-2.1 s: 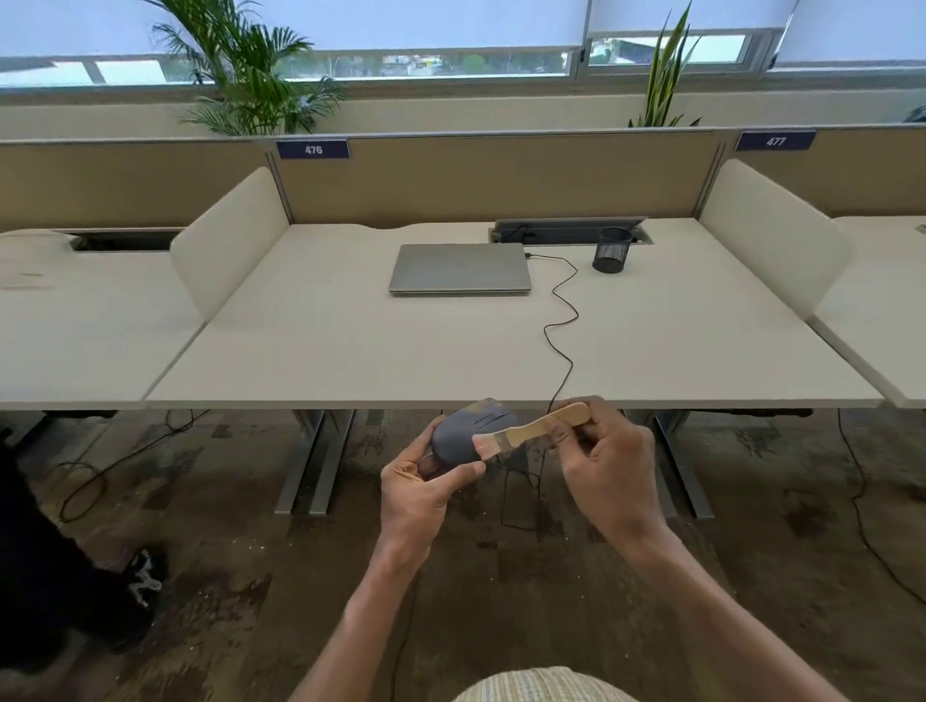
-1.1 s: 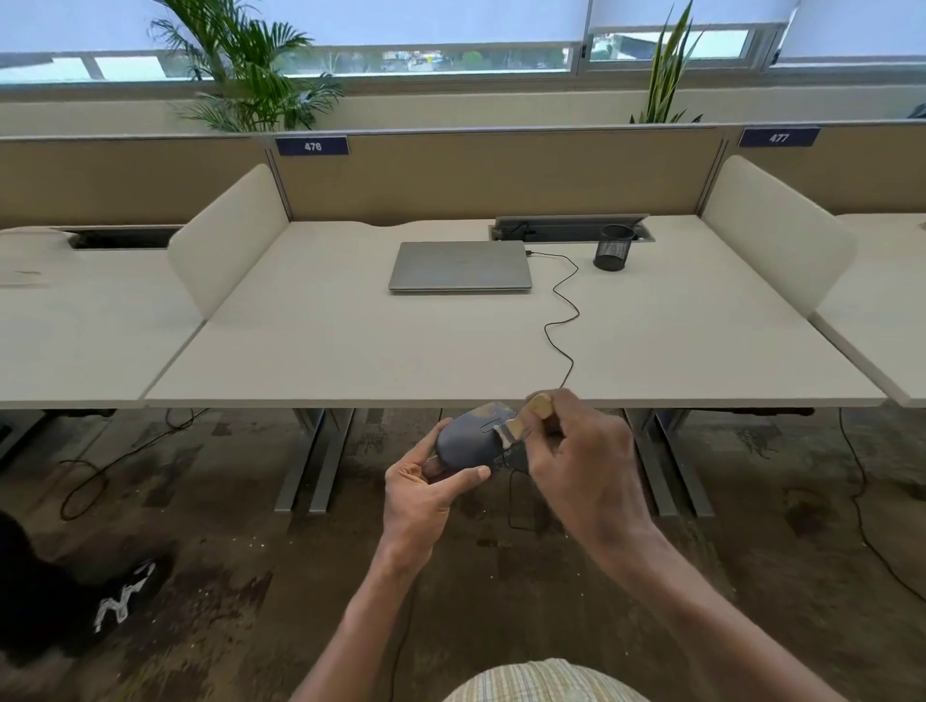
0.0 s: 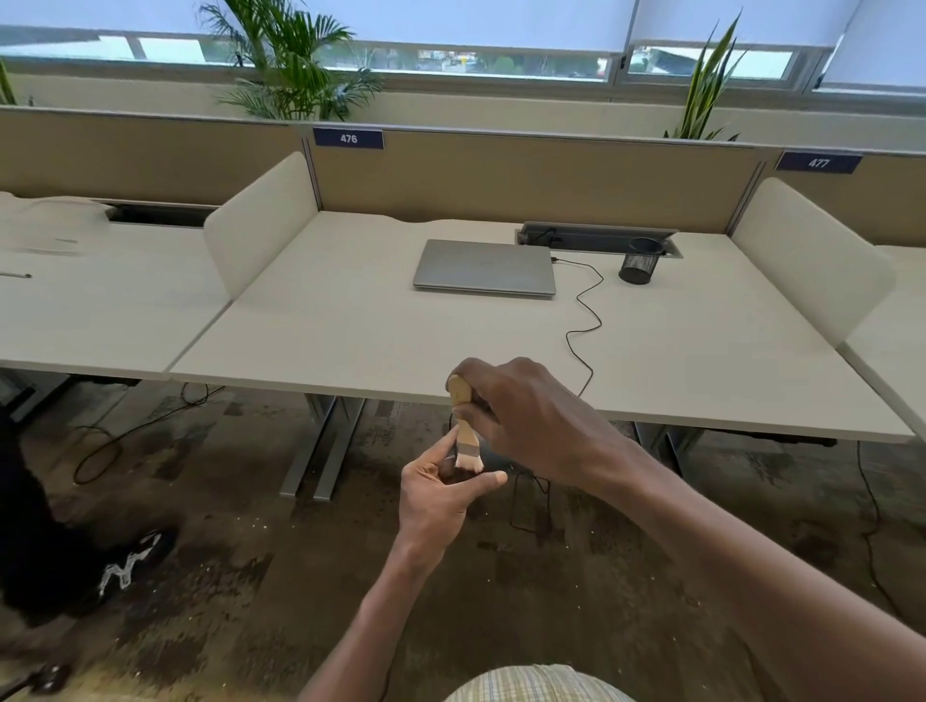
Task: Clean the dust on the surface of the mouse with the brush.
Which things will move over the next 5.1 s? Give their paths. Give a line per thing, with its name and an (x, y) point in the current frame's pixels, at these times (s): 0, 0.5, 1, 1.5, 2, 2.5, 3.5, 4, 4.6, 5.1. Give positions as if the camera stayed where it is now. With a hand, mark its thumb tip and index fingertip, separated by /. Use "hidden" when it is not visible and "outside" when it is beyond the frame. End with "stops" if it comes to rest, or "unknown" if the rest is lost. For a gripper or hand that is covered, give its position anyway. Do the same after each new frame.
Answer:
dark gray wired mouse: (489, 456) (493, 446) (498, 447) (496, 446) (493, 444) (496, 442) (506, 466) (509, 470) stops
small wooden-handled brush: (464, 426) (460, 401) (490, 377) (511, 384) (515, 394) (541, 369) (577, 396) (574, 397) (580, 404) (577, 411)
left hand: (503, 478)/(476, 433) (499, 485)/(484, 452) (500, 492)/(470, 434) (498, 487)/(469, 431) (495, 485)/(466, 428) (495, 489)/(469, 428) (502, 512)/(479, 447) (502, 517)/(482, 450) stops
right hand: (458, 399)/(461, 388) (457, 372)/(461, 362) (485, 351)/(490, 340) (518, 363)/(520, 352) (521, 373)/(519, 360) (571, 353)/(556, 341) (611, 378)/(595, 372) (602, 380)/(593, 373) (601, 386)/(596, 376) (594, 394)/(589, 384)

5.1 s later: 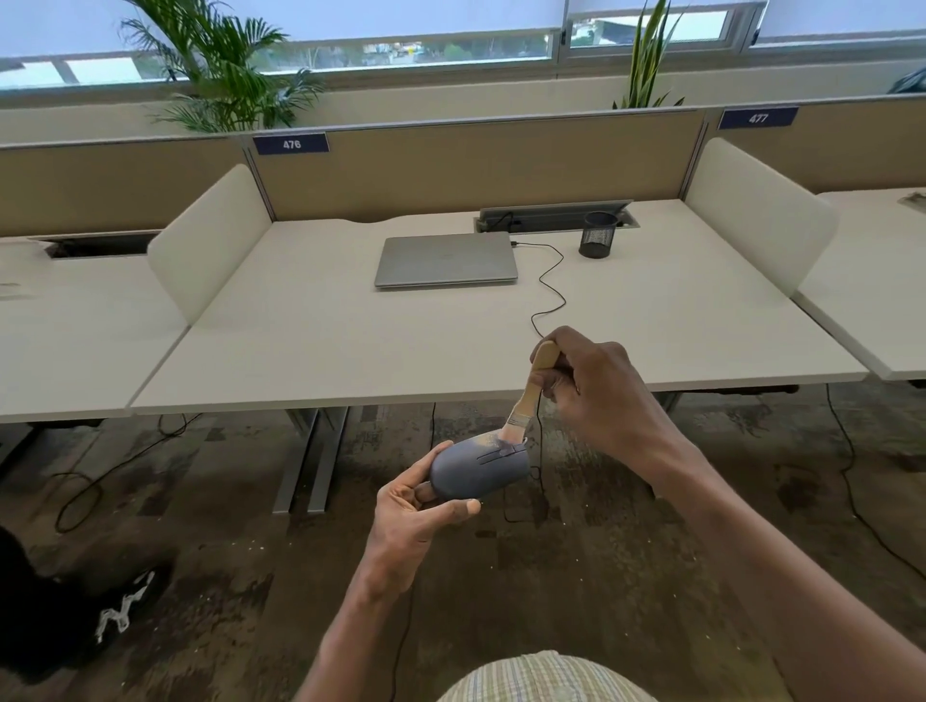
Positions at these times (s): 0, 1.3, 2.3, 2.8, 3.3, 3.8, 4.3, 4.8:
small wooden-handled brush: (531, 394) (515, 382) (525, 389) (520, 408) (528, 393) (539, 382) (545, 383) (530, 380)
right hand: (546, 375)/(539, 366) (535, 365)/(519, 357) (545, 372)/(532, 363) (543, 390)/(528, 378) (547, 379)/(536, 366) (553, 362)/(554, 348) (553, 359)/(554, 339) (535, 359)/(534, 330)

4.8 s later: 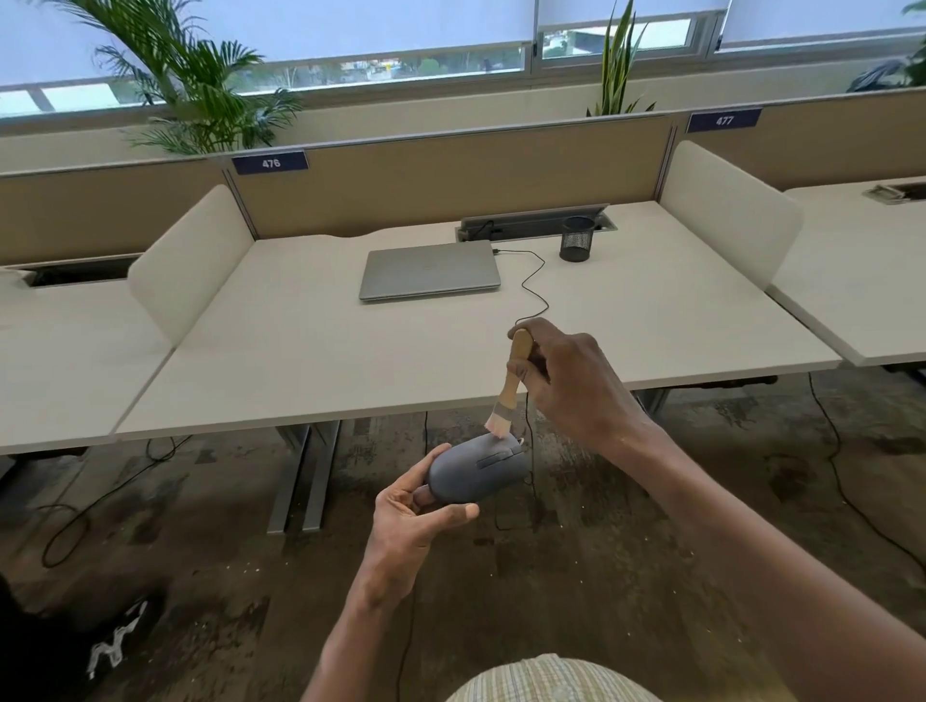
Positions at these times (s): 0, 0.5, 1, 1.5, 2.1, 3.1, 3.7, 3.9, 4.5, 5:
dark gray wired mouse: (477, 468) (471, 462) (460, 457) (459, 446) (457, 447) (447, 452) (450, 450) (446, 450) (455, 459) (465, 461)
small wooden-handled brush: (511, 384) (532, 380) (536, 398) (558, 372) (537, 375) (507, 371) (494, 385) (507, 370) (497, 382) (493, 381)
left hand: (476, 519)/(453, 451) (469, 516)/(448, 448) (455, 515)/(435, 443) (452, 498)/(434, 433) (449, 504)/(432, 437) (452, 504)/(424, 439) (448, 498)/(423, 436) (445, 498)/(421, 435) (452, 507)/(434, 441) (455, 507)/(440, 443)
right hand: (515, 363)/(512, 335) (541, 357)/(539, 335) (546, 374)/(547, 357) (575, 347)/(582, 331) (552, 352)/(559, 332) (514, 351)/(517, 317) (500, 364)/(499, 337) (519, 352)/(517, 331) (531, 359)/(502, 352) (523, 356)/(500, 349)

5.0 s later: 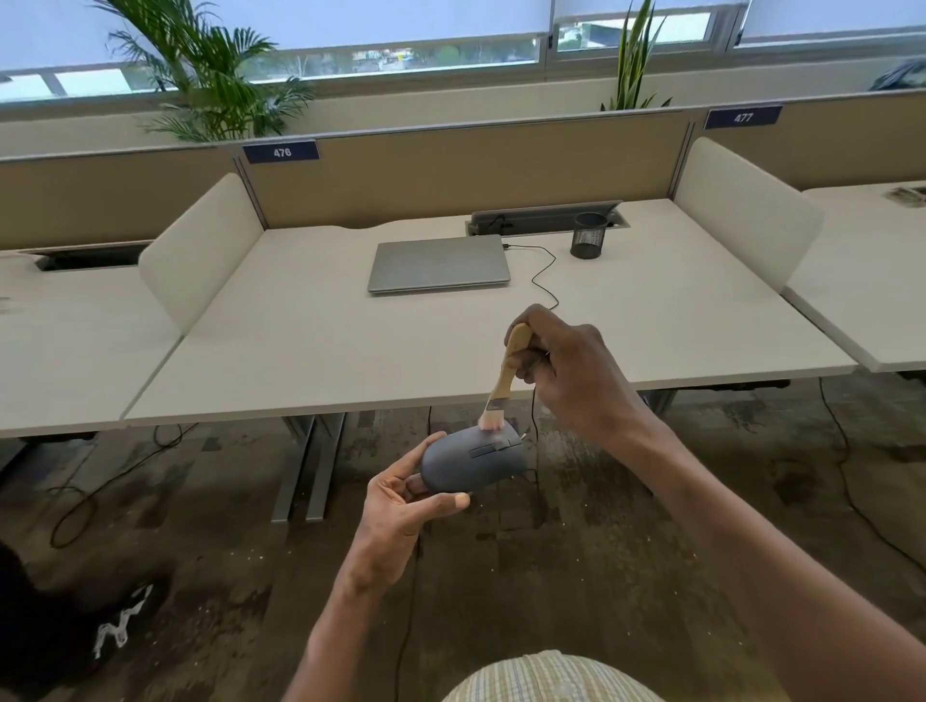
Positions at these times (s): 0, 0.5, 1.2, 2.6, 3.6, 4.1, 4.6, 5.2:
dark gray wired mouse: (473, 457) (474, 458) (474, 452) (477, 458) (469, 445) (471, 443) (458, 438) (470, 445)
small wooden-handled brush: (505, 378) (500, 378) (504, 374) (488, 387) (500, 386) (492, 402) (497, 438) (489, 405)
left hand: (462, 504)/(448, 438) (466, 502)/(448, 437) (465, 496)/(448, 433) (470, 505)/(452, 440) (466, 490)/(444, 429) (469, 489)/(447, 428) (462, 484)/(436, 424) (474, 491)/(445, 427)
right hand: (536, 354)/(513, 346) (529, 354)/(504, 347) (532, 354)/(512, 341) (493, 366)/(494, 342) (512, 385)/(511, 356) (505, 405)/(501, 382) (526, 428)/(507, 422) (500, 398)/(497, 381)

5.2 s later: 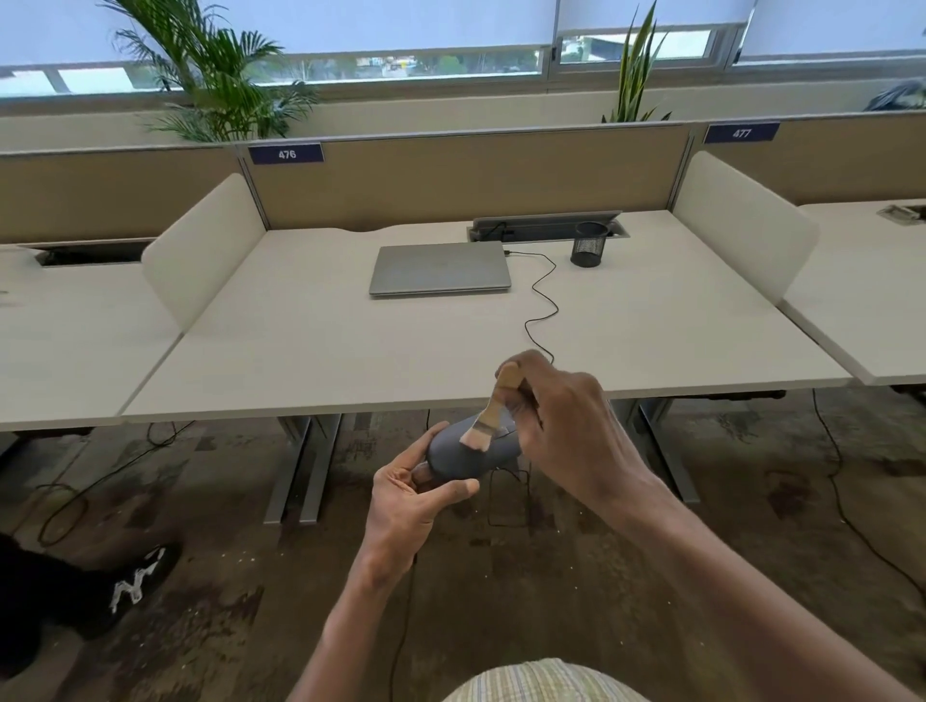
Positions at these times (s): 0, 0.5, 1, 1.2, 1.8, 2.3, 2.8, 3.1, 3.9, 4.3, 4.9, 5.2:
dark gray wired mouse: (472, 447) (476, 454) (482, 462) (480, 456) (476, 456) (472, 457) (471, 452) (461, 441) (446, 420) (439, 414) (431, 404) (434, 405)
small wooden-handled brush: (493, 407) (468, 389) (499, 381) (469, 367) (469, 372) (483, 371) (524, 363) (531, 370) (540, 369) (525, 372) (485, 444) (535, 408)
left hand: (474, 493)/(447, 429) (472, 499)/(450, 435) (481, 506)/(458, 441) (477, 500)/(455, 435) (474, 501)/(451, 436) (466, 502)/(444, 437) (469, 503)/(444, 437) (457, 491)/(432, 428) (454, 465)/(422, 413) (438, 458)/(418, 412) (436, 447)/(409, 399) (435, 446)/(412, 402)
right hand: (504, 401)/(501, 383) (468, 353)/(473, 347) (503, 340)/(508, 345) (475, 335)/(482, 341) (475, 344)/(476, 344) (491, 341)/(494, 341) (539, 336)/(539, 336) (554, 355)/(552, 351) (562, 363)/(557, 356) (545, 367)/(539, 358) (498, 456)/(499, 433) (546, 423)/(546, 401)

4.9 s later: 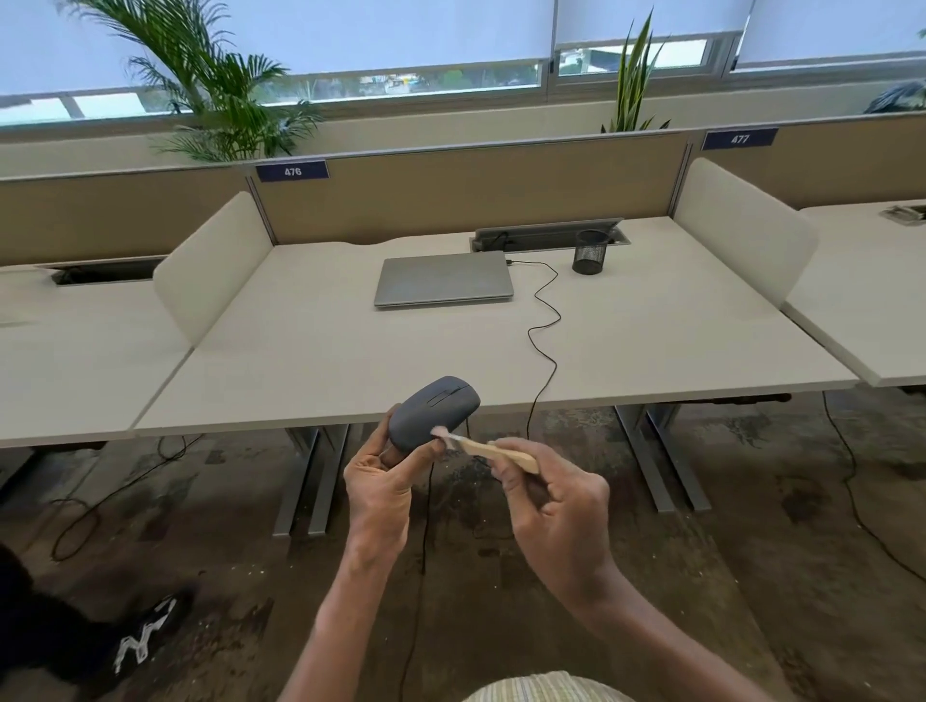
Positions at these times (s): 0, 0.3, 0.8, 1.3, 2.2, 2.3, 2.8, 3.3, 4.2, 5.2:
dark gray wired mouse: (434, 412) (436, 413) (442, 412) (440, 412) (424, 453) (438, 414) (440, 415) (444, 422) (446, 420) (445, 401)
small wooden-handled brush: (486, 450) (535, 414) (546, 408) (454, 440) (405, 437) (419, 451) (477, 408) (514, 376) (536, 346) (523, 417)
left hand: (439, 454)/(412, 408) (438, 454)/(416, 410) (447, 451)/(420, 406) (449, 448)/(419, 406) (458, 457)/(437, 428) (456, 458)/(429, 429) (455, 452)/(416, 408) (456, 462)/(423, 415) (448, 467)/(421, 415) (455, 451)/(424, 397)
right hand: (499, 462)/(500, 439) (546, 428)/(546, 407) (559, 422)/(557, 402) (455, 459)/(442, 421) (433, 429)/(419, 432) (457, 446)/(427, 449) (496, 396)/(494, 389) (523, 353)/(528, 355) (552, 322)/(552, 323) (537, 397)/(536, 400)

